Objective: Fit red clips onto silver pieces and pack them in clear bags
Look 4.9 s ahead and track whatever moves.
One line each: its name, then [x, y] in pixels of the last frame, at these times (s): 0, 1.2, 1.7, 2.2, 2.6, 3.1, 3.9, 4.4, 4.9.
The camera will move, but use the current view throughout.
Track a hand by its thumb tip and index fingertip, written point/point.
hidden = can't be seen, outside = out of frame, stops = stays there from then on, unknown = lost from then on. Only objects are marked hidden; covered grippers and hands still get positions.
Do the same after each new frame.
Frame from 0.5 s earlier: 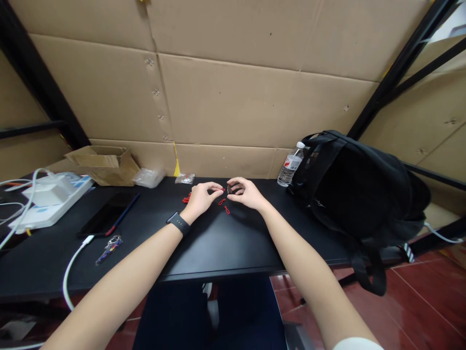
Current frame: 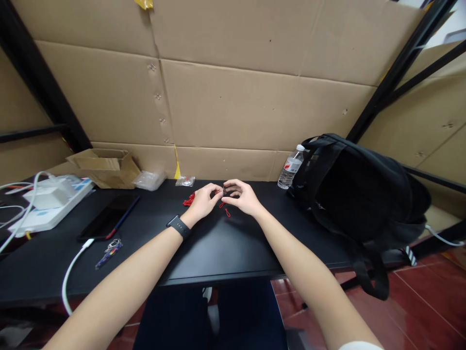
round silver piece: [229, 192] [227, 197] [231, 202] [233, 206] stops
round silver piece: hidden hidden hidden [250, 198] [250, 198] [249, 198] [230, 190] stops
red clip: [221, 193] [227, 192] [233, 199] [235, 203] [235, 203] [235, 203] hidden hidden hidden
red clip: hidden hidden hidden [218, 202] [217, 202] [222, 194] [223, 191] stops
left hand: [221, 193]/[222, 193] [223, 190]/[227, 190] [223, 200]/[227, 198] [213, 201]/[221, 203] [217, 201]/[215, 204] [221, 194]/[221, 196] [222, 193]/[222, 191] [221, 188]/[222, 190] [221, 189]/[221, 189]
right hand: [223, 200]/[225, 186] [231, 196]/[231, 198] [237, 196]/[237, 200] [253, 190]/[247, 189] [250, 202]/[245, 192] [250, 203]/[246, 194] [228, 198]/[227, 186] [224, 198]/[225, 185] [225, 197]/[231, 190]

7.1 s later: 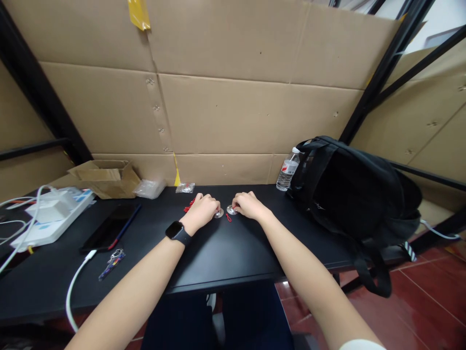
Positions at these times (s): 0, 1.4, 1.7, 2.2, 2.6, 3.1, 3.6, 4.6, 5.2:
round silver piece: [232, 210] [226, 195] [229, 193] [232, 188] [231, 190] [239, 183] [244, 182] [235, 203] [227, 199]
round silver piece: [218, 213] [224, 195] [227, 194] [231, 188] [230, 190] [237, 183] [242, 182] [233, 203] [226, 199]
clear plastic bag: hidden hidden hidden hidden hidden [167, 174] [233, 199] [222, 198] [221, 197]
red clip: [218, 209] [221, 195] [223, 194] [226, 188] [225, 190] hidden hidden hidden hidden
left hand: [216, 209]/[217, 214] [220, 196]/[222, 196] [215, 189]/[215, 187] [149, 189]/[146, 182] unknown
right hand: [236, 208]/[234, 210] [226, 196]/[224, 187] [230, 190]/[226, 185] [234, 188]/[232, 181] [233, 189]/[232, 182] [237, 185]/[238, 175] [241, 185]/[241, 174] [233, 211]/[234, 206] [231, 204]/[229, 203]

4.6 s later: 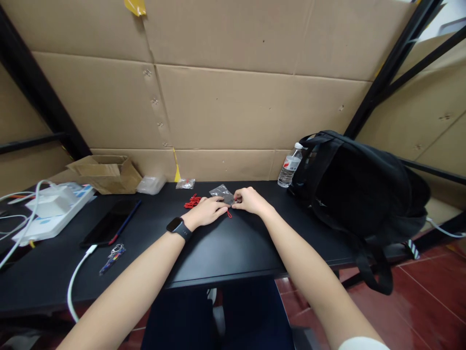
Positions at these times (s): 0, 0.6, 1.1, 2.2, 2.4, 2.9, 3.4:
round silver piece: [235, 199] [228, 195] [226, 195] [225, 199] [225, 198] [225, 193] [226, 194]
round silver piece: [234, 199] [226, 195] [225, 195] [224, 199] [224, 198] [224, 193] [226, 194]
left hand: [227, 208]/[230, 208] [228, 209]/[231, 212] [215, 199]/[224, 195] [216, 199]/[221, 198] [218, 200]/[220, 200] [215, 194]/[219, 189] [227, 201]/[227, 202]
right hand: [234, 207]/[234, 202] [231, 200]/[229, 199] [232, 194]/[231, 194] [234, 195]/[225, 196] [233, 200]/[222, 196] [230, 189]/[227, 190] [232, 192]/[231, 188]

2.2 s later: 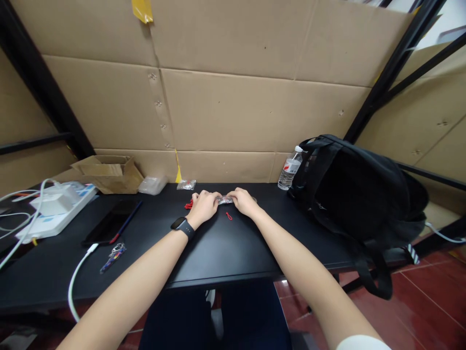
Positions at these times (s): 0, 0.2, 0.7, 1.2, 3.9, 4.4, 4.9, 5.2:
clear plastic bag: [225, 200] [225, 200] [225, 194] [226, 195] [205, 184] stops
left hand: [216, 200]/[221, 199] [219, 201]/[221, 201] [216, 196]/[219, 190] [228, 202]/[227, 204] unknown
right hand: [234, 197]/[225, 197] [233, 202]/[223, 198] [230, 191]/[227, 191] [232, 194]/[232, 190] unknown

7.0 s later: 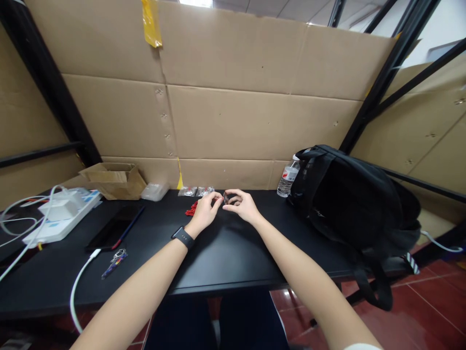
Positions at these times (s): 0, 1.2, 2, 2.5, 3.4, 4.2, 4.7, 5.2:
round silver piece: [228, 198] [226, 201] [226, 209] [228, 214] stops
round silver piece: hidden hidden hidden hidden [249, 207] [249, 207] [248, 204] [224, 201]
red clip: [222, 200] [222, 201] [228, 200] [230, 210] [230, 210] [230, 210] [230, 210] hidden
left hand: [222, 199]/[223, 202] [220, 202]/[223, 204] [225, 203]/[227, 201] [198, 194]/[202, 193] [218, 208]/[219, 208] [224, 208]/[226, 210] [223, 205]/[223, 207] [220, 203]/[222, 204]
right hand: [224, 209]/[225, 193] [222, 211]/[225, 197] [229, 207]/[230, 210] [240, 204]/[238, 205] [251, 214]/[247, 207] [249, 213]/[247, 207] [247, 210]/[244, 202] [221, 211]/[225, 201]

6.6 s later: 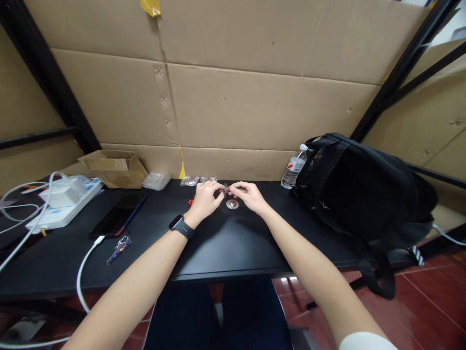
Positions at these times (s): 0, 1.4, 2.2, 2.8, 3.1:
round silver piece: [232, 204] [224, 213] [227, 190] stops
round silver piece: [227, 192] [230, 205] [231, 191] stops
red clip: hidden [221, 207] [222, 190] stops
red clip: [229, 192] [232, 201] [234, 190] stops
left hand: [224, 193]/[224, 195] [221, 210]/[225, 212] [223, 191]/[224, 193] stops
right hand: [230, 194]/[230, 192] [234, 204]/[230, 203] [232, 189]/[233, 189] [228, 193]/[225, 184] [226, 200]/[226, 186]

